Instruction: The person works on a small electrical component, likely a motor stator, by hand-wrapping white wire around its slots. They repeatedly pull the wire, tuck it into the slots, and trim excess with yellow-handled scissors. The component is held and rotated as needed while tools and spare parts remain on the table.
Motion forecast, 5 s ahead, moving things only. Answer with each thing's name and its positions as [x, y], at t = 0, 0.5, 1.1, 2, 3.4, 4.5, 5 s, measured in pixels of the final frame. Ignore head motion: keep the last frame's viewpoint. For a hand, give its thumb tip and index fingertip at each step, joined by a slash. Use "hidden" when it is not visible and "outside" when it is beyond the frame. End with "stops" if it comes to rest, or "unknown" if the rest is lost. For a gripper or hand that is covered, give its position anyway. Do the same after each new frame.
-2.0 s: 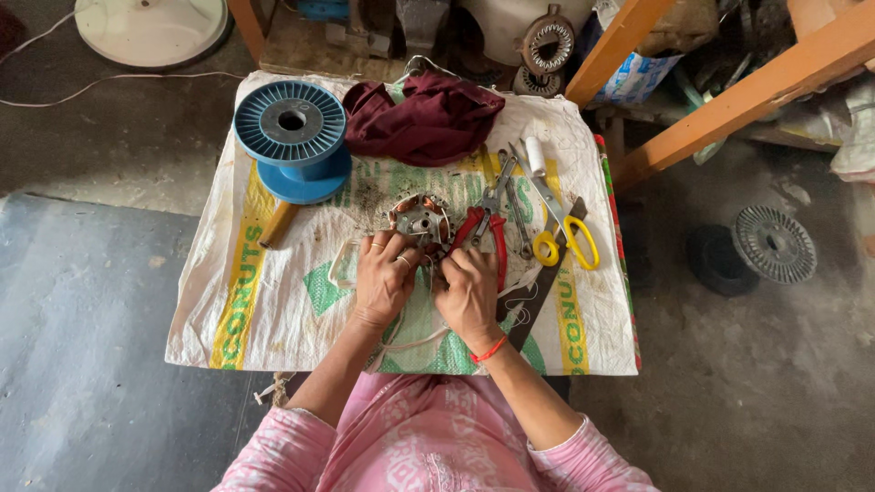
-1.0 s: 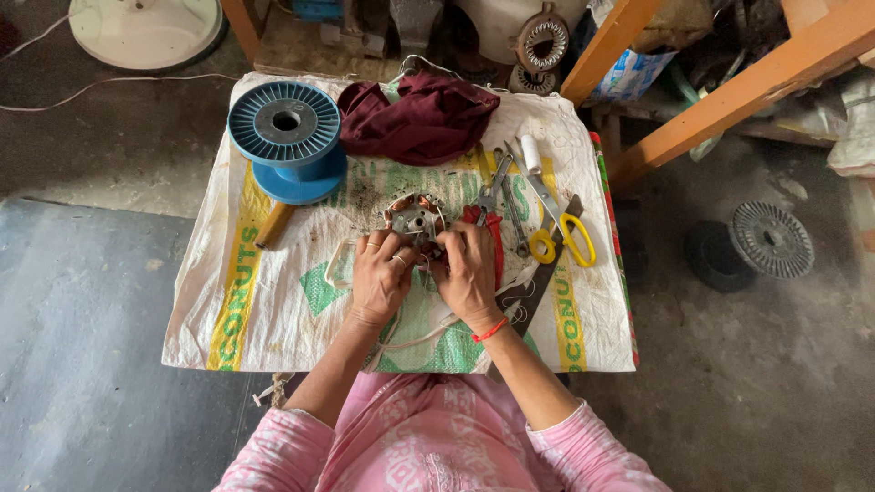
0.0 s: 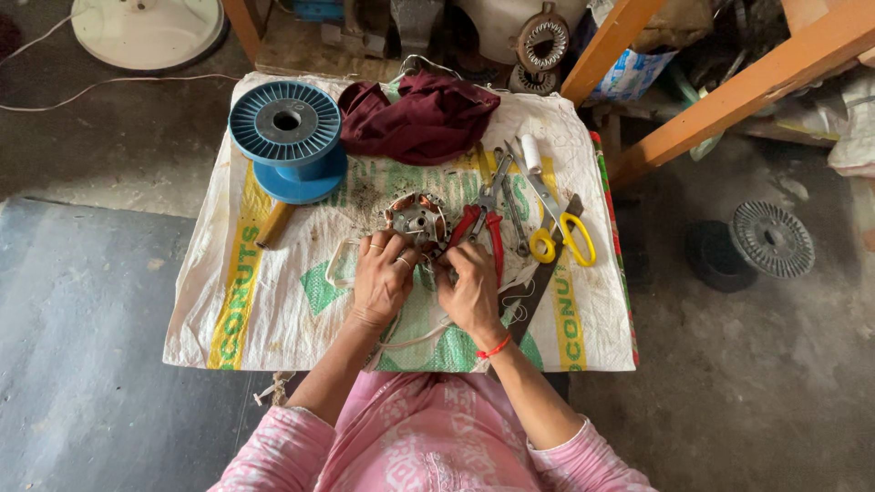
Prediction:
thin white binding string: [517, 306] [517, 304] [518, 305] [517, 304] [437, 217] [460, 210] [465, 208]
right hand: [441, 269]/[446, 266] [434, 269]/[443, 261] [434, 273]/[431, 236] [423, 238]/[422, 236] [433, 214]/[438, 212] [489, 169]/[489, 176] [505, 160]/[506, 165]

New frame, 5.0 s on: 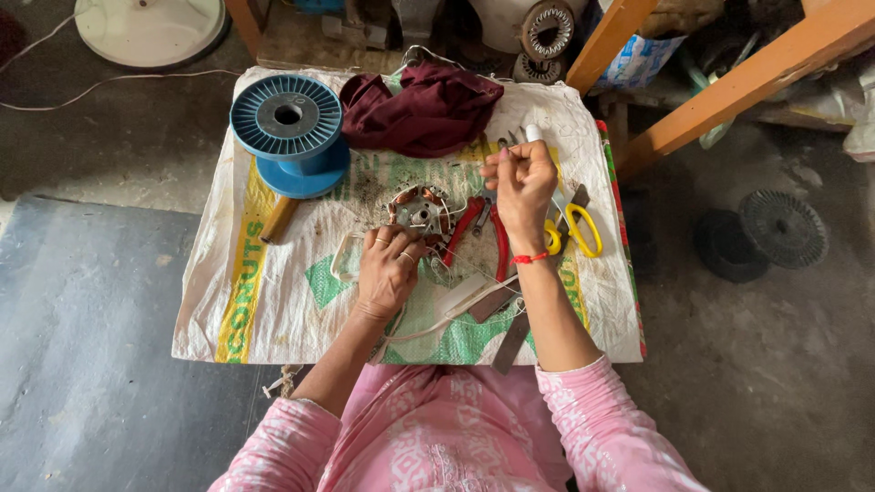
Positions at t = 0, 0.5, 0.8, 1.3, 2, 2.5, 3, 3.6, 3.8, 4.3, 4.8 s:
thin white binding string: [466, 200] [463, 193] [465, 195] [450, 187] [452, 178] [448, 193] [439, 216] [435, 245] [437, 261] [445, 266] [525, 242]
right hand: [506, 149]/[507, 155] [506, 154]/[503, 158] [513, 155]/[509, 158] [490, 143]/[490, 149] [485, 140]/[478, 142] [465, 166]/[469, 170] [448, 225]/[452, 228] [439, 253]/[446, 240] [446, 265]/[456, 260] [451, 299]/[460, 301] [718, 256]/[713, 254]

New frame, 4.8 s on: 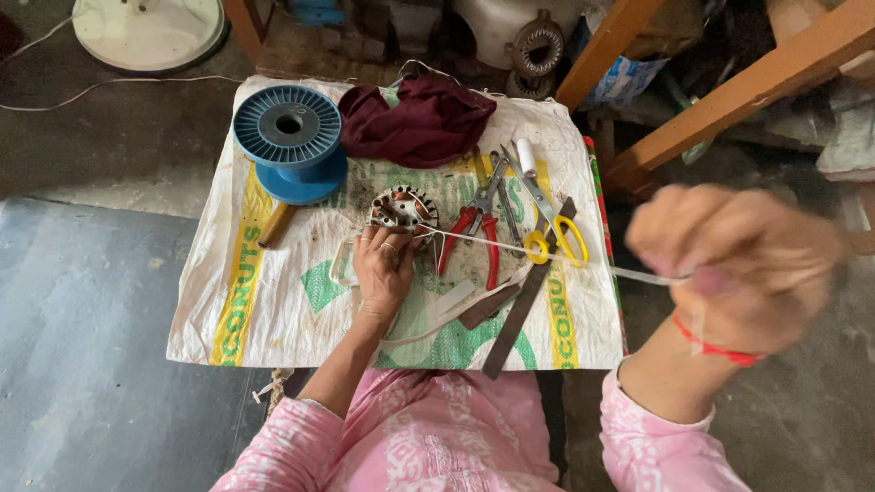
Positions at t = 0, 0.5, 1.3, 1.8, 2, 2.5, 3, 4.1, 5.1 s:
thin white binding string: [526, 250] [444, 229] [437, 230] [446, 238] [451, 226] [451, 226] [461, 222] [450, 206] [441, 237]
small white insulation strip: [454, 297] [454, 297] [454, 297] [454, 297] [447, 284] [434, 257] hidden [519, 232] [519, 232]
left hand: [412, 242]/[410, 237] [413, 242]/[410, 238] [415, 244]/[410, 240] [412, 241]/[409, 237] [411, 241]/[410, 236] [426, 229]/[421, 225] [425, 240]/[422, 235] stops
right hand: [705, 269]/[701, 267] [454, 194]/[462, 195] [459, 250]/[464, 245] [453, 235]/[464, 231] [425, 275]/[447, 260] [439, 282]/[445, 273] [463, 257]/[473, 232] [468, 206]/[466, 208] [458, 246]/[455, 244]

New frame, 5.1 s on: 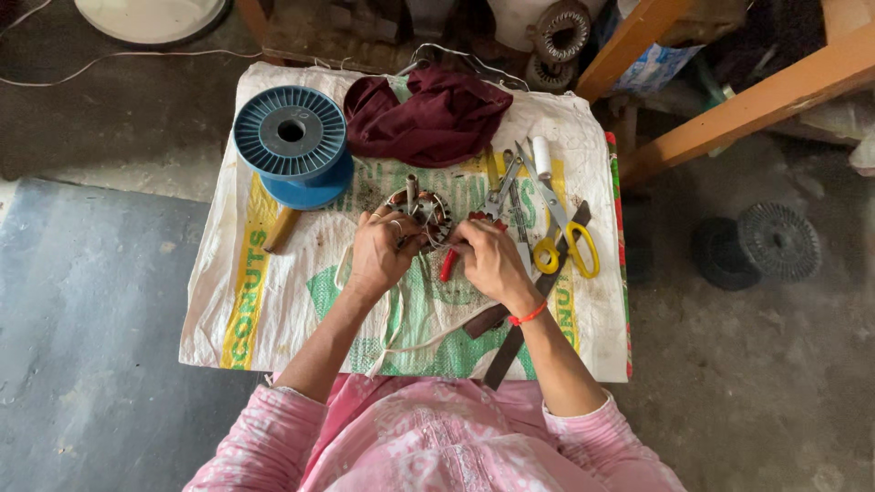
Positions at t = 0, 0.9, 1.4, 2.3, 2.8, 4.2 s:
thin white binding string: [443, 243] [437, 242] [445, 252] [439, 245] [433, 215] [425, 209]
right hand: [462, 243]/[459, 241] [458, 236]/[457, 233] [480, 255]/[482, 249] [432, 256]/[447, 237] [439, 213]/[442, 222] [425, 208]/[429, 217]

